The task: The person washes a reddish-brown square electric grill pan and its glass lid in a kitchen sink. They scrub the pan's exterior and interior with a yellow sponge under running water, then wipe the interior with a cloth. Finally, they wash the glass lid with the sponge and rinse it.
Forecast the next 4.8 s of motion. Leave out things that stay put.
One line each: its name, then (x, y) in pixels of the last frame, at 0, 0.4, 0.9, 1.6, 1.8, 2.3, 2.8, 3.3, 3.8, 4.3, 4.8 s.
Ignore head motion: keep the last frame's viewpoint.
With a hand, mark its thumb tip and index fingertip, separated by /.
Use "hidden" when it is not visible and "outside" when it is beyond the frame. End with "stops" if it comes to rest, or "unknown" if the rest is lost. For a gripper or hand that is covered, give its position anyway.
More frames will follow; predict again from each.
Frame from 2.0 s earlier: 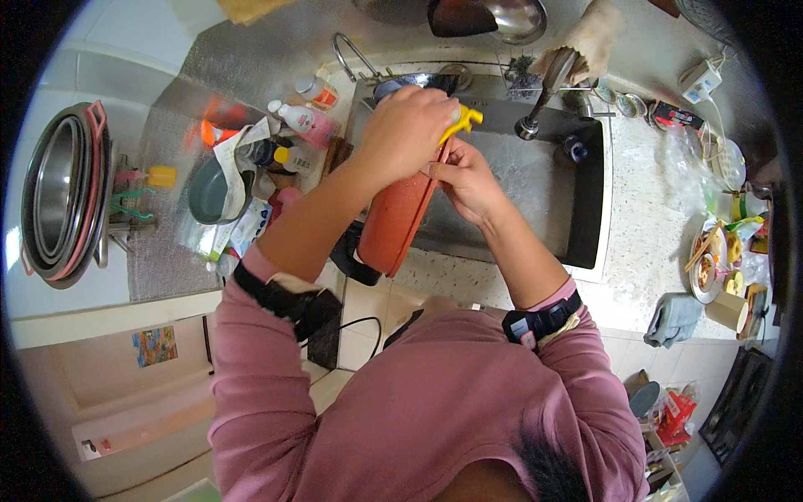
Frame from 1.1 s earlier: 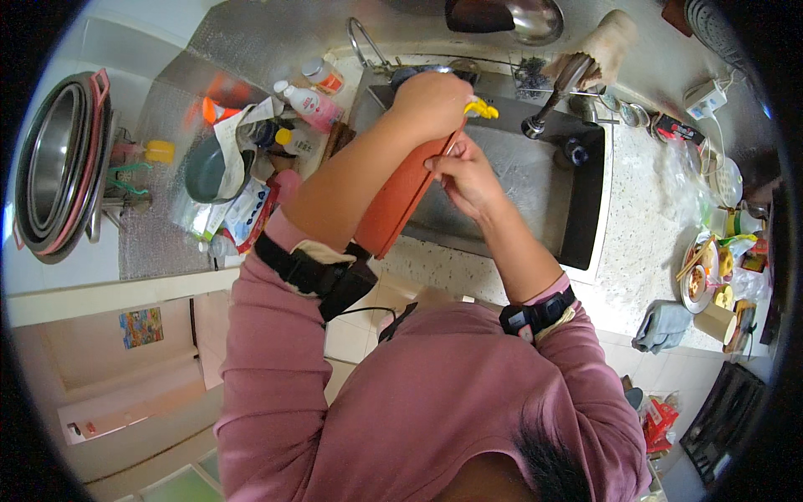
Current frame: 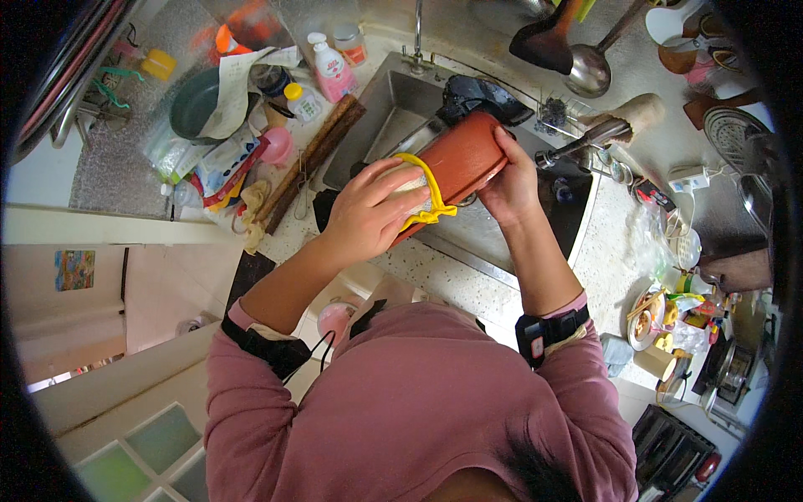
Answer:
reddish-brown electric grill pan: (439, 169) (394, 204) (404, 204) (479, 159) (522, 188) (591, 319) (646, 330) (653, 305) (655, 296) (654, 316) (653, 309)
yellow and white scrubber: (417, 191) (467, 148) (486, 146) (435, 184) (476, 220) (562, 299) (630, 274) (682, 298) (680, 265) (681, 302) (644, 300)
left hand: (408, 206)/(431, 189) (451, 151)/(468, 138) (482, 135)/(468, 112) (420, 205)/(430, 181) (457, 248)/(473, 221) (536, 296)/(560, 294) (617, 263)/(645, 267) (671, 303)/(696, 300) (675, 257)/(686, 257) (675, 311)/(694, 298) (636, 305)/(657, 298)
right hand: (498, 129)/(479, 125) (451, 172)/(439, 144) (414, 171)/(412, 145) (499, 185)/(501, 188) (561, 223)/(559, 226) (627, 373)/(643, 329) (644, 357)/(653, 346) (626, 299)/(645, 285) (634, 300)/(647, 293) (627, 299)/(638, 295) (634, 317)/(652, 311)

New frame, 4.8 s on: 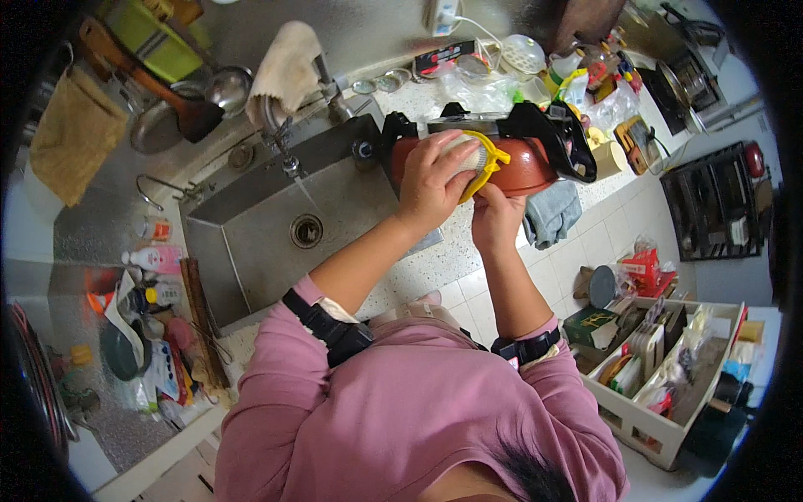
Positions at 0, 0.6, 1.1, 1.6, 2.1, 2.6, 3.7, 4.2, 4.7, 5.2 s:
reddish-brown electric grill pan: (492, 153) (457, 166) (441, 149) (429, 162) (431, 167) (441, 177) (443, 173) (441, 165) (458, 162) (456, 171)
yellow and white scrubber: (467, 161) (428, 160) (438, 164) (368, 152) (354, 195) (362, 217) (342, 208) (363, 181) (378, 181) (351, 226)
left hand: (469, 173)/(474, 144) (421, 174)/(422, 149) (431, 176)/(440, 157) (362, 148)/(366, 143) (353, 178)/(369, 168) (360, 210)/(366, 199) (354, 204)/(350, 198) (366, 185)/(351, 171) (377, 185)/(368, 170) (347, 229)/(351, 211)
right hand: (479, 183)/(495, 154) (482, 201)/(479, 163) (455, 204)/(458, 165) (455, 213)/(456, 171) (468, 268)/(463, 209) (507, 255)/(501, 197) (532, 205)/(498, 187) (532, 199)/(498, 177) (551, 207)/(513, 184) (548, 208)/(515, 189)

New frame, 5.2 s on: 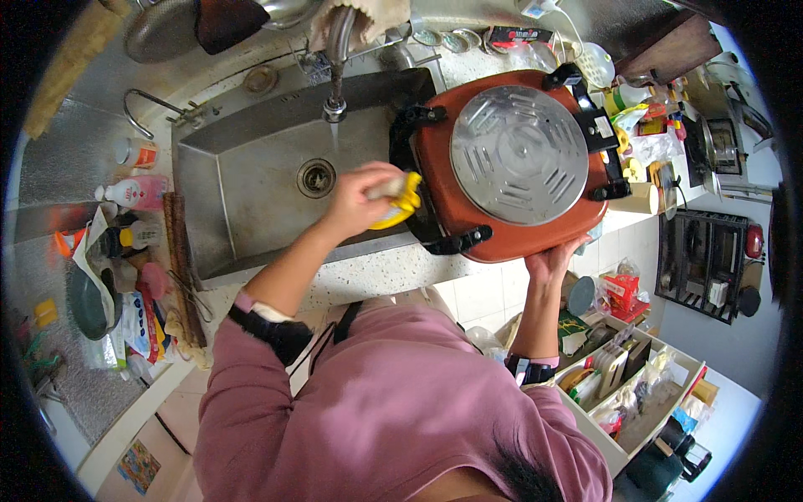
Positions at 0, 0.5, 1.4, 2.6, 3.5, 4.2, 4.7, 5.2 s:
reddish-brown electric grill pan: (512, 163) (502, 200) (498, 186) (560, 158) (534, 167) (550, 173) (549, 177) (539, 152)
yellow and white scrubber: (394, 198) (397, 138) (449, 106) (553, 74) (519, 85) (573, 88) (598, 158) (345, 132)
left hand: (387, 199)/(399, 181) (401, 132)/(417, 112) (440, 118)/(456, 90) (532, 100)/(557, 76) (490, 82)/(507, 69) (552, 90)/(561, 89) (590, 155)/(607, 153) (346, 137)/(326, 108)
right hand: (595, 236)/(564, 202) (577, 256)/(548, 231) (597, 248)/(568, 214) (607, 260)/(591, 218) (608, 244)/(581, 236) (611, 238)/(585, 223) (610, 229)/(584, 224) (619, 239)/(592, 223)

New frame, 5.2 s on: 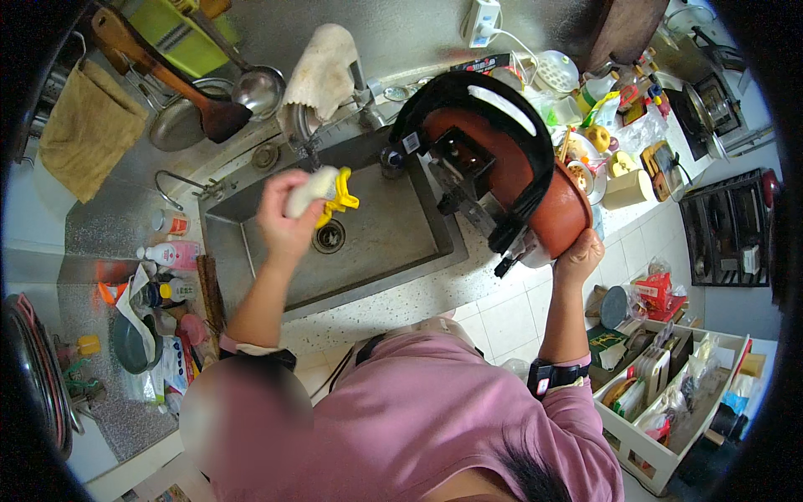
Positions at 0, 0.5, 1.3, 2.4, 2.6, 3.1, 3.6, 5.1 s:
reddish-brown electric grill pan: (496, 173) (510, 166) (492, 159) (500, 156) (499, 156) (492, 159) (502, 203) (471, 227)
yellow and white scrubber: (321, 193) (340, 189) (348, 192) (345, 193) (345, 198) (343, 201) (348, 218) (423, 162)
left hand: (323, 197)/(303, 177) (345, 190)/(335, 186) (328, 183)/(336, 177) (328, 192)/(336, 180) (335, 190)/(332, 184) (323, 185)/(342, 191) (332, 205)/(348, 206) (410, 154)/(424, 143)
right hand: (591, 231)/(566, 225) (600, 226)/(581, 207) (586, 195)/(566, 186) (591, 195)/(571, 187) (588, 197)/(570, 189) (588, 190)/(570, 184) (589, 151)/(576, 174) (535, 159)/(530, 181)

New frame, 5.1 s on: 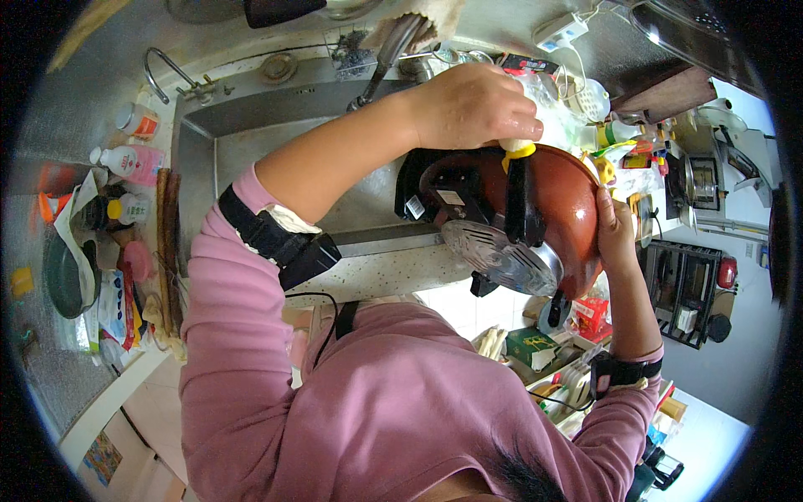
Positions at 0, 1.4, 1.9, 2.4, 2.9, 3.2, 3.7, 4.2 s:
reddish-brown electric grill pan: (512, 220) (539, 185) (535, 186) (525, 193) (516, 213) (510, 234) (518, 221) (525, 228)
yellow and white scrubber: (516, 147) (483, 114) (506, 119) (404, 103) (502, 153) (475, 178) (431, 132) (523, 174)
left hand: (503, 132)/(526, 130) (468, 117)/(475, 104) (498, 123)/(506, 108) (411, 111)/(413, 93) (496, 170)/(508, 154) (458, 173)/(478, 166) (416, 132)/(429, 120) (512, 179)/(556, 155)
right hand: (599, 187)/(578, 199) (614, 198)/(600, 214) (602, 184)/(590, 198) (590, 190)/(588, 209) (562, 200)/(573, 216) (559, 222)/(577, 230) (576, 219)/(589, 228) (571, 210)/(583, 220)

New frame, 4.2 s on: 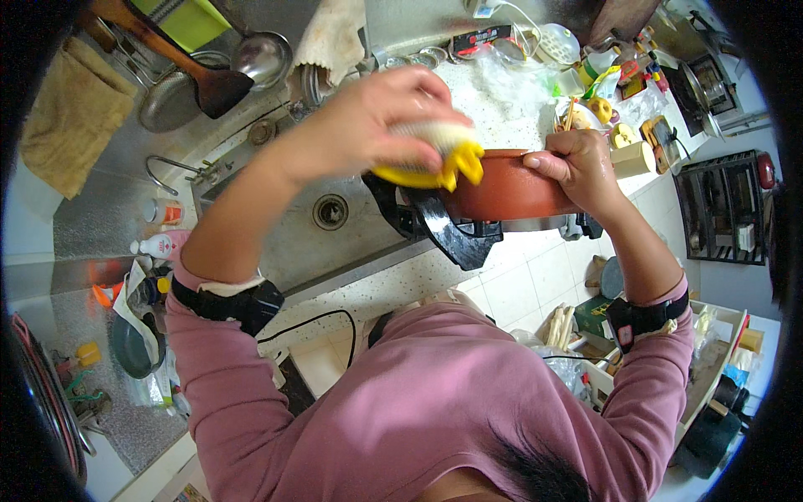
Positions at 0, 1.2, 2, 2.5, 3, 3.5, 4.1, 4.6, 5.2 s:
reddish-brown electric grill pan: (487, 198) (500, 173) (504, 180) (480, 152) (524, 168) (560, 200) (560, 185) (557, 183) (550, 173)
yellow and white scrubber: (433, 151) (445, 133) (504, 101) (538, 214) (327, 215) (344, 177) (330, 169) (330, 170) (311, 111)
left hand: (426, 160)/(459, 117) (433, 132)/(428, 114) (507, 120)/(508, 98) (526, 225)/(533, 211) (312, 196)/(317, 190) (323, 175)/(338, 160) (309, 164)/(322, 151) (321, 161)/(327, 162) (306, 94)/(288, 89)
right hand: (521, 162)/(553, 167) (511, 133)/(535, 151) (515, 92)/(498, 99) (518, 94)/(506, 102) (618, 137)/(602, 129) (648, 201)/(632, 190) (651, 188)/(632, 178) (646, 179)/(627, 173) (639, 176)/(622, 169)

